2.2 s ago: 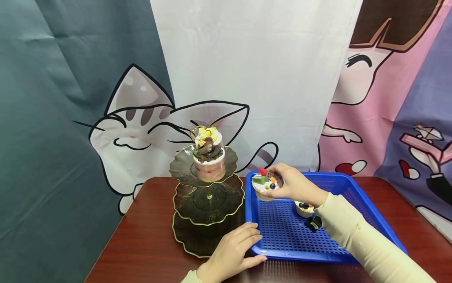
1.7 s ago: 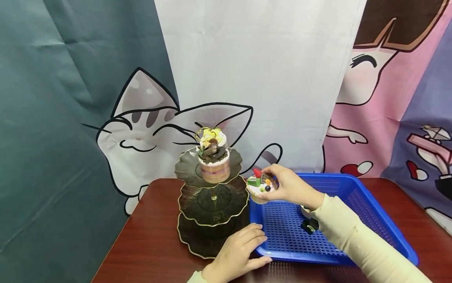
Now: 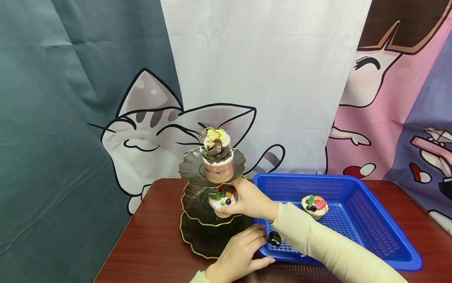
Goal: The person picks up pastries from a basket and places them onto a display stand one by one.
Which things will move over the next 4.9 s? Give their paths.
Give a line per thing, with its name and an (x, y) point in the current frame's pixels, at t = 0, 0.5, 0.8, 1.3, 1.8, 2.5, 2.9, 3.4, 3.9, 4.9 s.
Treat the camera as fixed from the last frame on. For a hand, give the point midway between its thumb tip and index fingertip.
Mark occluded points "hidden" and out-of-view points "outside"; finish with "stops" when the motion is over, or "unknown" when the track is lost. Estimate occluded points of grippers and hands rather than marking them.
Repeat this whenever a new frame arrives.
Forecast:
right hand: (218, 200) (215, 200) (216, 201) (216, 203) (217, 204) (221, 203) (225, 195) (237, 191) (247, 187) (266, 182)

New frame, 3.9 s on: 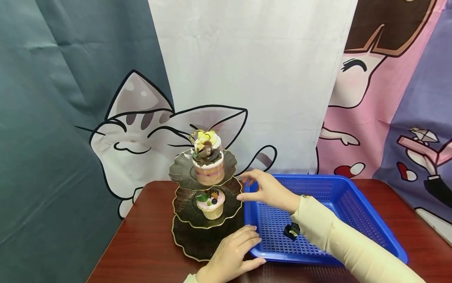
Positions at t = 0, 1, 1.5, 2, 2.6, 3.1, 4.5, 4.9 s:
right hand: (238, 189) (257, 183) (267, 184) (275, 188) (284, 191) (291, 191) (305, 204) (306, 208)

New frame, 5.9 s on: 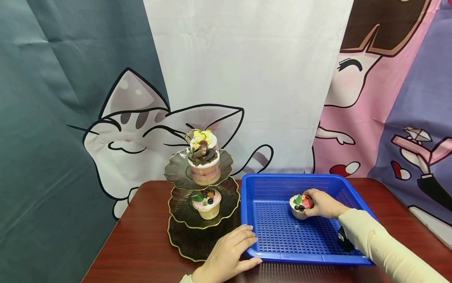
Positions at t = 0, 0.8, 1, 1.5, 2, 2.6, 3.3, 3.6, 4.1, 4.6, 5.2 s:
white-frosted strawberry cupcake: (302, 206) (301, 202) (299, 200) (296, 196) (288, 194) (275, 188) (257, 180) (248, 176) (233, 174) (222, 184) hidden
right hand: (303, 208) (302, 203) (301, 201) (297, 198) (290, 196) (277, 190) (259, 181) (249, 178) (231, 175) (220, 178) (212, 175)

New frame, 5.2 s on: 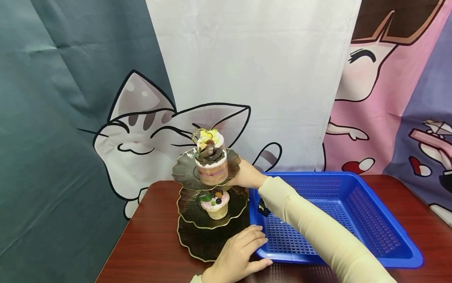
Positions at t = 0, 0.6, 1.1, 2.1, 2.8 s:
right hand: (219, 175) (216, 176) (219, 178) (233, 176) (246, 176)

